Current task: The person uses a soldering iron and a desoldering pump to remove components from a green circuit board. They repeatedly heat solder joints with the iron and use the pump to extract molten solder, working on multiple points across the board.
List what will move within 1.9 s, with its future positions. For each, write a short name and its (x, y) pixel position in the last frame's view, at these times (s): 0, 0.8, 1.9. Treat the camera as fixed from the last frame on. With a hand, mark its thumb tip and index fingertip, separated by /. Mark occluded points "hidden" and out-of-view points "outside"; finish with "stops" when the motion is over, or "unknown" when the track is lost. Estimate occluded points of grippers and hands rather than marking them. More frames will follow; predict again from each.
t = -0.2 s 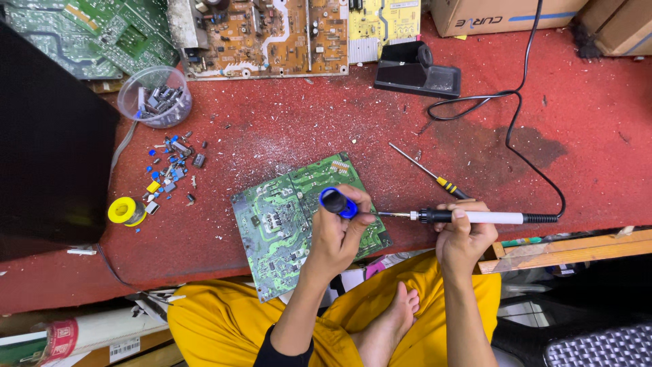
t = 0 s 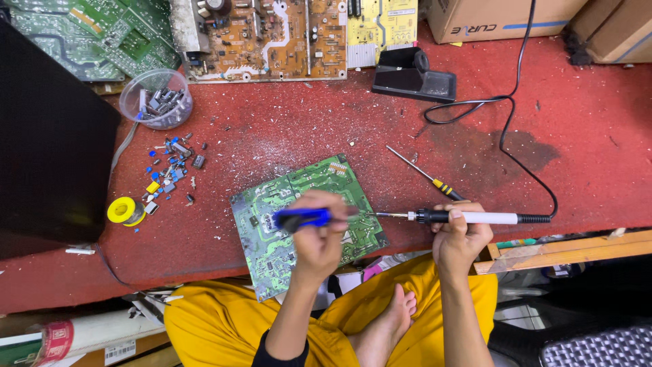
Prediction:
blue and silver desoldering pump: (316, 217) (245, 259) (265, 240)
white and black soldering iron: (461, 217) (457, 216) (453, 191)
left hand: (341, 215)/(332, 200) (248, 258)/(231, 252) (216, 246)/(250, 234)
right hand: (456, 208)/(448, 210) (451, 209)/(446, 211) (444, 187)/(439, 190)

